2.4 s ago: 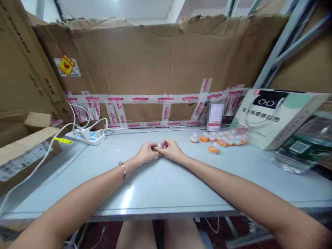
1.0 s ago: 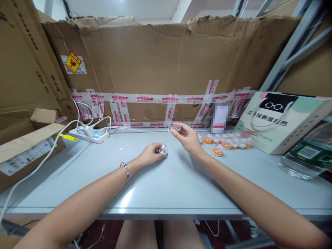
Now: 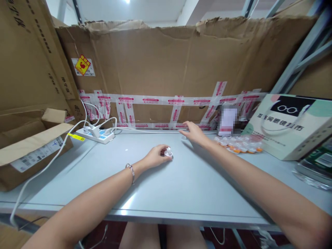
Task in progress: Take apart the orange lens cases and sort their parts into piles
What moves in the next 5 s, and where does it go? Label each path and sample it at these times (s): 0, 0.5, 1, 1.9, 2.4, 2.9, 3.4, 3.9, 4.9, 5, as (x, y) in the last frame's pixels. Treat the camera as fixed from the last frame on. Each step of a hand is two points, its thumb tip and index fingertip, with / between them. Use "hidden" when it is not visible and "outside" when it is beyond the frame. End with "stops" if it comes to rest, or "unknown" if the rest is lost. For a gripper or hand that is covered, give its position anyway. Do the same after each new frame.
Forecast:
white plastic lens holder insert: (169, 149) (170, 150) (172, 143) (173, 140) (174, 146) (174, 146) (175, 145) (172, 147) stops
left hand: (172, 159)/(172, 151) (172, 157)/(169, 155) (173, 159)/(170, 154) (175, 144)/(176, 140) (172, 147)/(175, 146) (171, 149)/(172, 148) (168, 142)/(168, 141) (168, 143)/(169, 143) (170, 148)/(172, 147) (170, 148)/(172, 147)
right hand: (180, 132)/(180, 127) (170, 152)/(166, 151) (173, 145)/(168, 142) (175, 142)/(176, 145) (174, 143)/(171, 144) (174, 144)/(172, 146) (176, 144)/(175, 146) (173, 140)/(171, 141) (173, 143)/(167, 144) (172, 143)/(168, 145)

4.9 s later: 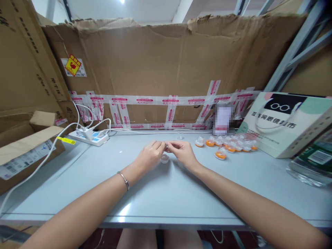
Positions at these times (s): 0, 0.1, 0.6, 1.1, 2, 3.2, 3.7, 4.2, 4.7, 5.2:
white plastic ring: hidden hidden hidden hidden hidden hidden (164, 157) (166, 152) (162, 147) (150, 143)
left hand: (164, 149)/(166, 148) (164, 150)/(166, 149) (163, 146)/(166, 145) (165, 149)/(167, 146) (161, 145)/(163, 140) (163, 150)/(164, 151) (167, 166)/(163, 159) (164, 166)/(164, 159) (159, 148)/(161, 151) (150, 145)/(151, 144)
right hand: (166, 144)/(161, 145) (166, 144)/(162, 146) (167, 143)/(167, 145) (164, 146)/(166, 146) (169, 142)/(167, 140) (177, 141)/(176, 144) (164, 163)/(164, 158) (166, 156)/(165, 150) (166, 151)/(167, 140) (166, 165)/(164, 157)

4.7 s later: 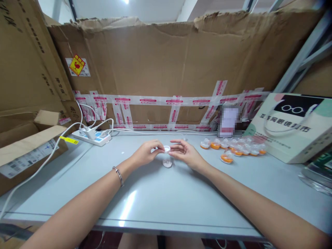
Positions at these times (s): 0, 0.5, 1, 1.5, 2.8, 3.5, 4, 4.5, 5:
white plastic ring: (166, 149) (153, 145) stops
left hand: (163, 150)/(165, 153) (153, 146)/(154, 146) (164, 166)/(164, 164) (161, 164)/(160, 167) (167, 167)/(168, 167) (164, 165)/(164, 168) (120, 151)/(121, 153) (129, 156)/(129, 157) (163, 164)/(164, 167)
right hand: (170, 153)/(171, 142) (170, 168)/(167, 159) (166, 169)/(168, 165) (166, 168)/(167, 165) (164, 170)/(166, 165) stops

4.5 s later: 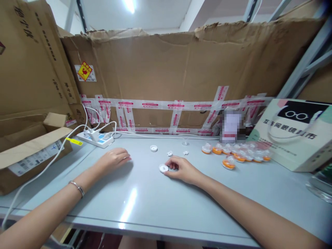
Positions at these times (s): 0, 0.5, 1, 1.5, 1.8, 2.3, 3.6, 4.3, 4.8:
white round lens case base: (163, 168) (166, 169) (165, 168) (141, 146) (141, 146) stops
small white disc: hidden hidden hidden (163, 170) (163, 170) (163, 170) (124, 148) stops
left hand: (131, 158)/(130, 159) (164, 167)/(164, 170) (166, 173)/(166, 171) (142, 147)/(142, 144) (145, 148)/(145, 142) (153, 153)/(157, 146) (127, 153)/(126, 152) (121, 156)/(121, 157) (120, 165)/(123, 160)
right hand: (165, 173)/(166, 169) (166, 174)/(165, 169) (165, 174)/(165, 168) (167, 174)/(166, 159) (168, 174)/(166, 162) (170, 178)/(171, 173) (172, 159)/(175, 164) (183, 147)/(182, 148) (175, 159)/(170, 154)

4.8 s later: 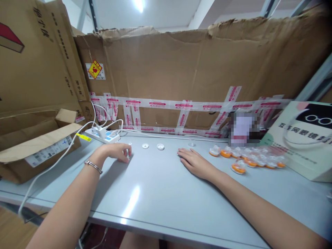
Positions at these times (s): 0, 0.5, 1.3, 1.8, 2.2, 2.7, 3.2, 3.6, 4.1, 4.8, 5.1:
orange lens case: (215, 151) (215, 151) (215, 151) (215, 151) (215, 151) (213, 151) (198, 163) (174, 167) (172, 165) stops
left hand: (127, 162)/(129, 157) (131, 163)/(133, 159) (133, 163)/(134, 160) (133, 163)/(134, 160) (133, 163)/(134, 160) (133, 163)/(134, 160) (134, 162)/(135, 157) (173, 181)/(170, 167) (172, 172)/(169, 169) stops
right hand: (182, 160)/(176, 154) (199, 143)/(193, 142) (192, 156)/(188, 156) (196, 153)/(192, 152) (185, 158)/(177, 154) (212, 143)/(209, 138) (195, 160)/(196, 163) (168, 165)/(170, 164) (171, 168)/(168, 163) (169, 166)/(171, 165) (168, 167)/(169, 162)

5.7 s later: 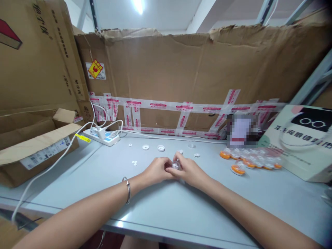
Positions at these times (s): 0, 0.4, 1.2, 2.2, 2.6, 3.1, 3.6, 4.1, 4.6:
clear plastic cap: (177, 163) (195, 145) hidden (202, 145) stops
white plastic lens holder insert: hidden (174, 167) (174, 167) (182, 156) (176, 159) (175, 160) (177, 162) (178, 160) (190, 151)
left hand: (177, 178)/(172, 173) (178, 178)/(176, 171) (179, 180)/(175, 172) (181, 168)/(177, 155) (178, 161)/(183, 161) (174, 162)/(178, 161) (174, 164)/(179, 165) (178, 163)/(178, 160) (170, 154)/(172, 151)
right hand: (170, 168)/(173, 166) (189, 144)/(192, 140) (189, 144)/(191, 138) (181, 156)/(176, 152) (177, 162)/(181, 161) (177, 158)/(171, 161) (176, 160)/(171, 164) (177, 159)/(178, 163) (189, 151)/(186, 152)

